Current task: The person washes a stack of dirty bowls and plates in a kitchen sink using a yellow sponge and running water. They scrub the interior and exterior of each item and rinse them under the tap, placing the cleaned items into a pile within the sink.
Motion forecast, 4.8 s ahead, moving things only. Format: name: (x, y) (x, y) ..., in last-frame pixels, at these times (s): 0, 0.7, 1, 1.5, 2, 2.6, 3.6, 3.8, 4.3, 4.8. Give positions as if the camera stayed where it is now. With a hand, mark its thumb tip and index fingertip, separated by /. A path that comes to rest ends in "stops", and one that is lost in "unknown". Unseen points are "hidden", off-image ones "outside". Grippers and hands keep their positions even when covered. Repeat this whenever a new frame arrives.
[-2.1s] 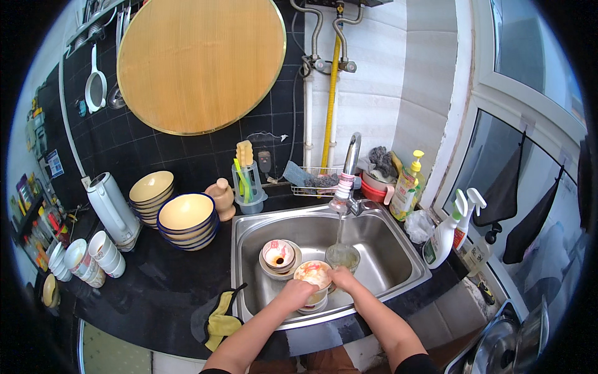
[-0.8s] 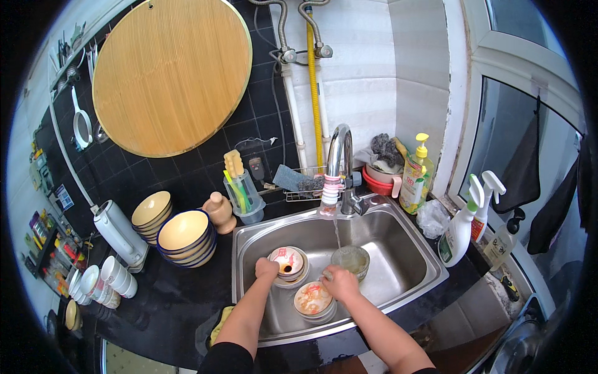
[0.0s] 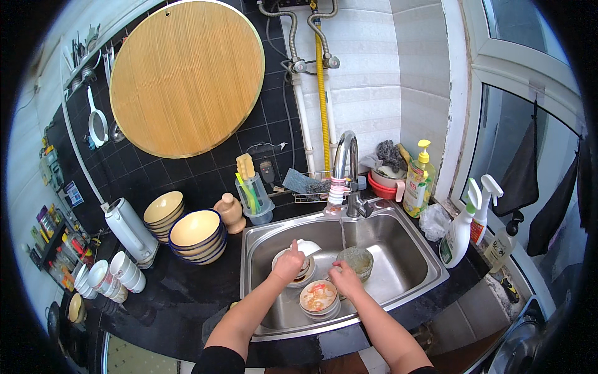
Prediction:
yellowish dishwashing sponge cloth: (336, 270) (327, 273) (322, 274) (314, 276) hidden hidden (338, 254) (317, 260) (316, 266) (306, 267)
small white bowl with red stains: (305, 250) (320, 270) (324, 274) (322, 271) (325, 280) (318, 270) (322, 275) (309, 272) (304, 270) (299, 265)
left hand: (298, 260)/(297, 259) (314, 284)/(308, 264) (315, 286)/(314, 266) (308, 280)/(307, 265) (314, 287)/(318, 273) (299, 268)/(308, 268) (316, 282)/(320, 270) (303, 273)/(305, 261) (293, 269)/(296, 259) (287, 266)/(291, 258)
right hand: (332, 272)/(336, 266) (313, 283)/(310, 279) (315, 284)/(314, 275) (320, 293)/(311, 283) (314, 278)/(314, 275) (307, 297)/(304, 284) (337, 257)/(336, 254) (324, 268)/(321, 260) (324, 276)/(322, 271) (314, 283)/(309, 272)

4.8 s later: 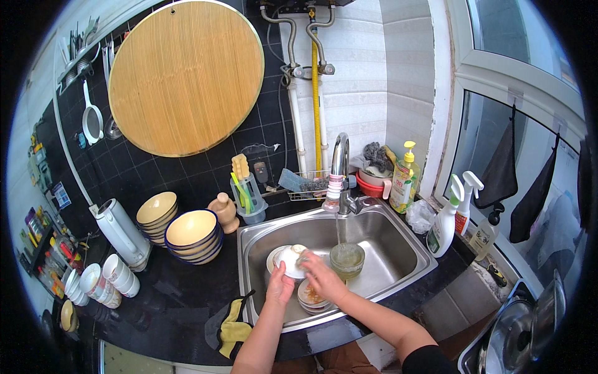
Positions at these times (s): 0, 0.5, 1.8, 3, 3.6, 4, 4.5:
yellowish dishwashing sponge cloth: (303, 262) (318, 268) (339, 255) (324, 234) (308, 259) (313, 251) hidden
small white bowl with red stains: (294, 262) (293, 261) (315, 283) (316, 289) stops
small white bowl with sauce stains: (286, 260) (286, 260) (286, 260) (286, 260) (290, 258) (285, 244) (291, 256)
left hand: (283, 262)/(286, 255) (277, 260)/(281, 253) (316, 300)/(319, 295) (282, 269)/(279, 271) (286, 263)/(284, 266) (284, 259)/(282, 256) (296, 270)/(286, 259)
right hand: (311, 277)/(306, 267) (321, 273)/(316, 269) (348, 247)/(338, 245) (327, 219)/(321, 225) (304, 263)/(312, 257) (310, 253)/(314, 249) (295, 266)/(294, 263)

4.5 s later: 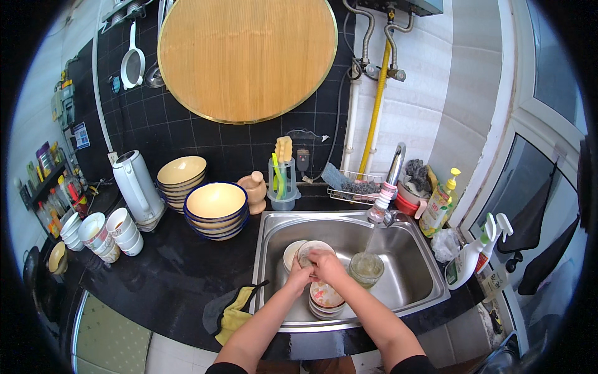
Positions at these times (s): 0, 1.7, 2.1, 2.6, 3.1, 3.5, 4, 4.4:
yellowish dishwashing sponge cloth: hidden (321, 255) (307, 273) (355, 246) (314, 256) (341, 244) (364, 262) (385, 260)
small white bowl with sauce stains: (316, 255) (316, 259) (320, 263) (328, 261) (308, 250) (318, 257) (349, 244) (365, 244)
left hand: (312, 269)/(304, 255) (302, 252)/(308, 250) (299, 249)/(315, 255) (320, 270)/(325, 256) (304, 256)/(307, 245) (314, 260)/(317, 248) (346, 246)/(347, 239) (359, 239)/(360, 235)
right hand: (313, 265)/(312, 261) (328, 272)/(322, 257) (307, 280)/(314, 271) (345, 240)/(339, 243) (311, 269)/(310, 262) (341, 243)/(337, 241) (358, 259)/(363, 251) (384, 261)/(388, 253)

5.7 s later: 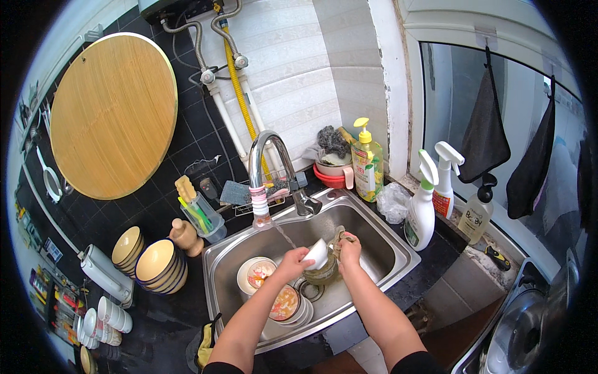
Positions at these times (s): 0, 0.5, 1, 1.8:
left hand: (314, 262)/(313, 256) (289, 263)/(289, 263) (254, 283)/(245, 285) (253, 272)/(256, 272)

